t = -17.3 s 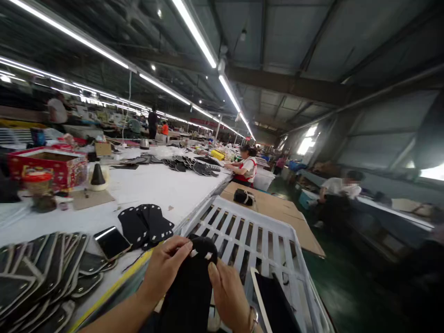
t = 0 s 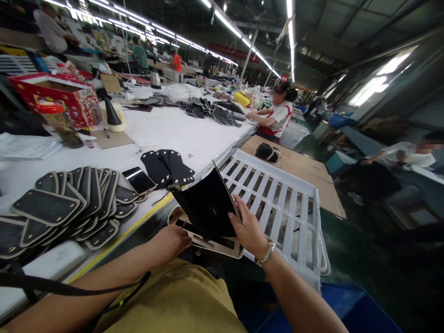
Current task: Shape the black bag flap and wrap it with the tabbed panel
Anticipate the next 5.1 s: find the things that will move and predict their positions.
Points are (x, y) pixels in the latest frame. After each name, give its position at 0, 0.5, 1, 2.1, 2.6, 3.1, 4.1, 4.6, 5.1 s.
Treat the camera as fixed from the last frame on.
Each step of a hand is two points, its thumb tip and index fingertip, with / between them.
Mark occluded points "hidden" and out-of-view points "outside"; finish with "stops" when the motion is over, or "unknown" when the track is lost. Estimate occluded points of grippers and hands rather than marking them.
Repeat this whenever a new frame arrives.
black bag insert with cream-edged base: (208, 207) (210, 207) (219, 204) (200, 224) (205, 235) (200, 227) stops
black bag shell with cream rim: (204, 242) (202, 243) (204, 242) (202, 243) (202, 252) (200, 246) (201, 247) stops
left hand: (191, 245)/(187, 247) (188, 245)/(189, 245) (187, 245)/(188, 246) (184, 249)/(188, 247) (182, 248)/(187, 246) (185, 245)/(186, 246) (180, 244)/(181, 244) (180, 247)/(182, 245) (180, 247)/(181, 246)
right hand: (232, 213)/(234, 194) (231, 220)/(231, 198) (240, 223)/(240, 199) (224, 232)/(209, 218) (222, 240)/(208, 226) (212, 233)/(205, 221) (205, 242)/(205, 218) (204, 240)/(206, 218) (209, 246)/(206, 220)

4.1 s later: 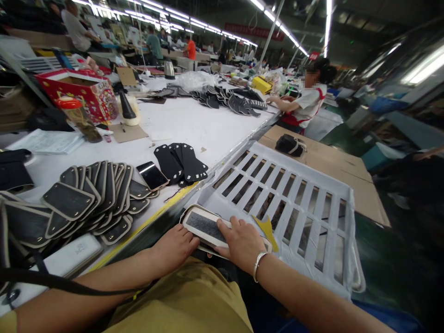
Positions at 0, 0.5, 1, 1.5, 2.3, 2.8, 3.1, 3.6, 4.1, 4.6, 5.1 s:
black bag insert with cream-edged base: (215, 229) (214, 230) (215, 233) (215, 234) (215, 241) (217, 241) (218, 237) (212, 235) (216, 234) (213, 230) (213, 231)
left hand: (191, 247)/(192, 247) (191, 251)/(193, 248) (191, 252)/(192, 250) (188, 245)/(190, 244) (186, 243)/(185, 245) (189, 240)/(186, 243) (199, 212)/(203, 211) (205, 204)/(200, 208) (218, 219)/(215, 219) (219, 209)/(211, 213) (191, 242)/(190, 241)
right hand: (218, 249)/(219, 222) (217, 248)/(220, 222) (223, 256)/(220, 224) (225, 252)/(220, 222) (222, 257)/(218, 230) (225, 262)/(219, 230) (221, 259)/(218, 228) (220, 256)/(217, 228) (221, 256)/(219, 226) (223, 246)/(218, 223) (221, 248)/(218, 224)

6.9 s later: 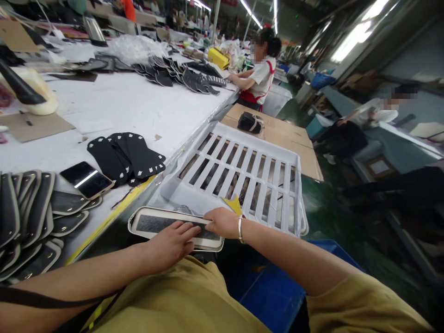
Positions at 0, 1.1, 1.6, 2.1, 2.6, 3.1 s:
left hand: (192, 248)/(191, 245) (193, 257)/(190, 254) (194, 254)/(194, 251) (195, 256)/(196, 254) (194, 262)/(194, 260) (194, 260)/(194, 258)
right hand: (207, 228)/(206, 228) (203, 218)/(205, 216) (210, 219)/(214, 219) (219, 223)/(225, 225) (211, 229)/(221, 224) (226, 214)/(234, 219)

